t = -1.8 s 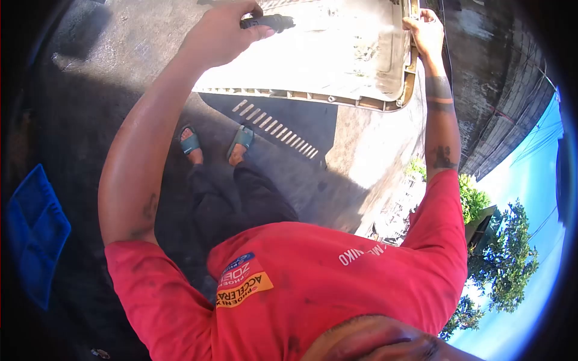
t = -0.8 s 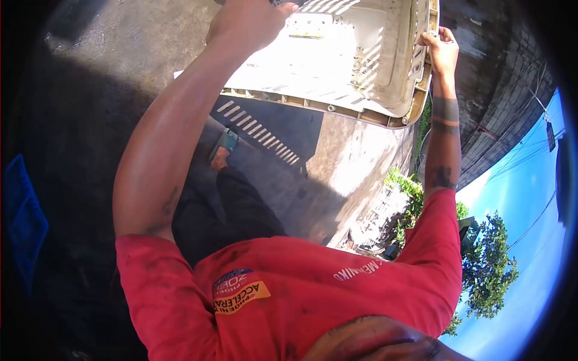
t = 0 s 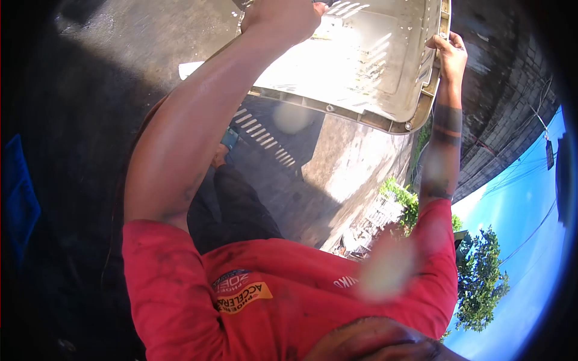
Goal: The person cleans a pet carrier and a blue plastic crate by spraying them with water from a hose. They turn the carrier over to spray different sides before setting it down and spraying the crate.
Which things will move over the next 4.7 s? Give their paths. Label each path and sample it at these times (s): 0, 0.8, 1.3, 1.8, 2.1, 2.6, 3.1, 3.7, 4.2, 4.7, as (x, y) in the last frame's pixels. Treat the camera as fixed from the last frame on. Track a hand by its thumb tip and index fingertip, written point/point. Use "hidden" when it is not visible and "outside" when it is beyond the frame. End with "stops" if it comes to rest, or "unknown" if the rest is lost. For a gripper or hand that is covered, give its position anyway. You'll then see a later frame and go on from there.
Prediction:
cream plastic pet carrier shell: (348, 57) (338, 49) (336, 48) (328, 44) (319, 42) (322, 49) (318, 45) (321, 49) (322, 62) (326, 68)
orange hose with black spray nozzle: (323, 4) (316, 8) (320, 15) (285, 15) (260, 17) (212, 27) (189, 55) (163, 69) (140, 49) (129, 3)
left hand: outside (307, 9)/(292, 4) (313, 16)/(302, 10) (271, 12)/(258, 3) (232, 2)/outside (216, 20)/(190, 15) (180, 67)/(164, 44) (151, 83)/(139, 49) (106, 62)/(110, 33) (131, 3)/outside
right hand: (431, 33)/(436, 31) (430, 20)/(431, 20) (427, 14)/(428, 17) (424, 10)/(426, 13) (418, 4)/(420, 7) outside/(410, 1) (419, 8)/(417, 12) (422, 9)/(420, 10) (426, 18)/(428, 15) (420, 23)/(427, 16)

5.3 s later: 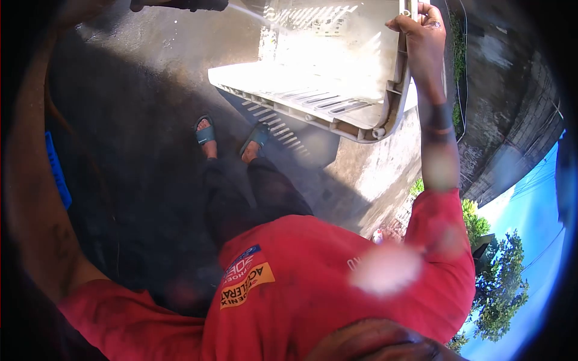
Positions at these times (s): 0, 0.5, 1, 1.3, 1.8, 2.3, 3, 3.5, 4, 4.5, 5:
cream plastic pet carrier shell: (330, 61) (323, 51) (320, 47) (322, 48) (323, 43) (319, 43) (318, 42) (318, 36) (326, 30) (327, 37) (336, 33)
orange hose with black spray nozzle: (190, 4) (191, 0) (174, 27) (164, 41) (154, 63) (171, 69) (94, 108) (113, 101) (218, 83) (103, 250) (92, 262)
left hand: (179, 4)/outside outside (165, 29)/(157, 16) (157, 44)/(149, 29) (143, 70)/(145, 59) (158, 71)/(152, 55) (166, 77)/(169, 71) (180, 69)/(182, 65) (214, 99)/(199, 88) (243, 156)/(208, 123) (215, 212)/(185, 174)
right hand: (397, 28)/(404, 17) (390, 15)/outside (389, 9)/outside (390, 6)/outside (389, 1)/outside (389, 1)/outside outside (389, 4)/outside outside outside outside

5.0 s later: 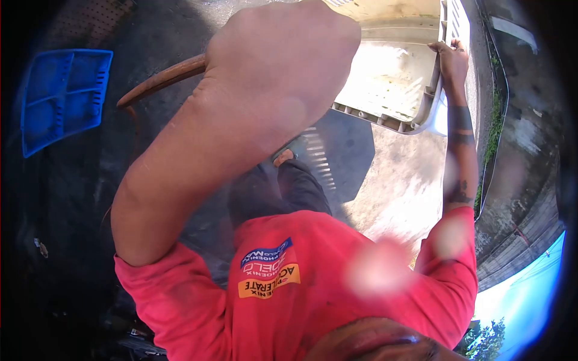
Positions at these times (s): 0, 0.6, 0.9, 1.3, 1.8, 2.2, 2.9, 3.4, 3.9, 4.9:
cream plastic pet carrier shell: (393, 63) (386, 62) (381, 57) (381, 53) (382, 52) (384, 51) (385, 48) (388, 47) (384, 49) (384, 48)
orange hose with black spray nozzle: (194, 66) (172, 45) (218, 12) (225, 9) (233, 9) (235, 4) (226, 1) outside (148, 25) (36, 128)
left hand: (328, 65)/(317, 49) (301, 34)/(292, 39) (304, 1)/(297, 7) outside outside/(297, 6) outside outside outside outside unknown

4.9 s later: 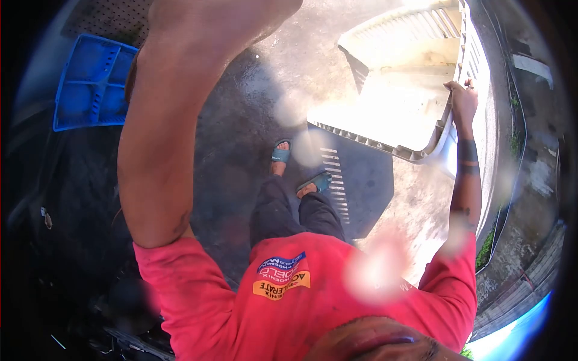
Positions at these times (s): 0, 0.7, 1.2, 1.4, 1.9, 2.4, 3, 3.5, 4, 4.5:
cream plastic pet carrier shell: (405, 88) (409, 94) (408, 94) (407, 93) (397, 90) (398, 90) (404, 110) (386, 126) (378, 120) (375, 127)
orange hose with black spray nozzle: (132, 77) (153, 103) (170, 123) (143, 89) outside (325, 39) (311, 106) (250, 58) (233, 84) (275, 81)
left hand: outside (324, 4)/outside outside (352, 20)/outside (334, 49)/(324, 30) (330, 56)/(308, 29) (307, 120)/(290, 75) (230, 65)/(237, 41) (228, 89)/(230, 71) (269, 84)/(271, 73)
right hand: (449, 81)/(466, 81) (451, 90)/(459, 91) (449, 92)/(457, 90) (450, 91)/(456, 91) (446, 84)/(454, 83) (437, 66)/(446, 70) (448, 95)/(453, 94) (447, 105)/(456, 98) (442, 96)/(455, 85) (441, 102)/(456, 89)

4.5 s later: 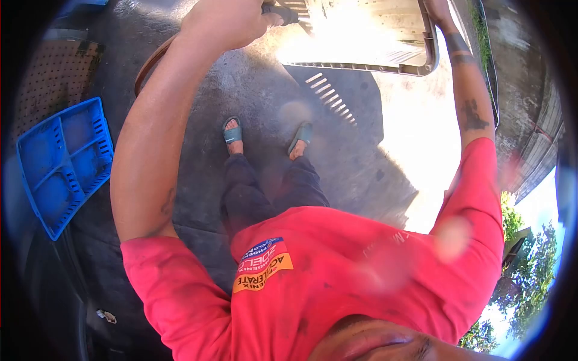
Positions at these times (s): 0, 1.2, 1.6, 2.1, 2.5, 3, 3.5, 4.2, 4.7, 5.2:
cream plastic pet carrier shell: (361, 32) (383, 35) (384, 36) (386, 34) (384, 34) (383, 33) (382, 33) (378, 31) (379, 30) (383, 29)
orange hose with black spray nozzle: (281, 14) (360, 43) (314, 52) (356, 45) (354, 42) (343, 38) (348, 40) (353, 46) (348, 39) (361, 51)
left hand: (279, 18)/(268, 9) (351, 48)/(352, 46) (348, 49)/(350, 43) (348, 51)/(347, 40) (348, 50)/(343, 45) (342, 45)/(329, 40) (343, 49)/(333, 40) (348, 55)/(337, 54) (336, 46)/(337, 38) (361, 55)/(352, 44)

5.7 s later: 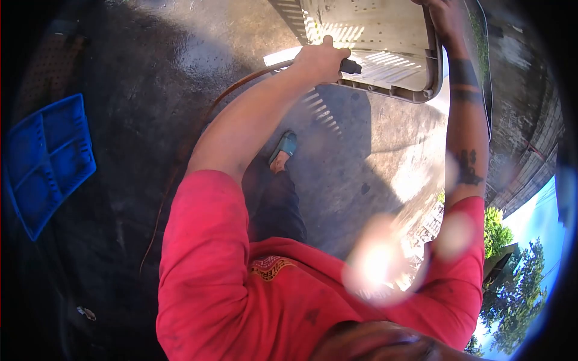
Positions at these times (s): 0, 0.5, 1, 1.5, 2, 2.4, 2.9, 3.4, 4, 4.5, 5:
cream plastic pet carrier shell: (377, 41) (373, 41) (372, 36) (374, 27) (378, 19) (380, 21) (378, 13) (377, 18) (360, 15) (355, 20) (352, 17)
orange hose with black spray nozzle: (350, 67) (332, 48) (333, 48) (309, 57) (313, 40) (305, 37) (314, 38) (329, 13) (251, 22) (233, 29) (229, 31)
left hand: (340, 72)/(339, 53) (332, 56)/(318, 52) (325, 59)/(323, 56) (343, 52)/(341, 51) (346, 38)/(346, 39) (338, 34)/(336, 34) (344, 34)/(345, 34) (329, 19)/(321, 18) (283, 9)/(283, 9) (265, 19)/(266, 17) (260, 15)/(259, 15)
right hand: outside outside (420, 10)/outside (411, 14)/outside (413, 23)/(421, 4) (418, 36)/(433, 16) (413, 27)/outside (425, 28)/(437, 6) (416, 13)/outside (423, 5)/outside (426, 4)/outside

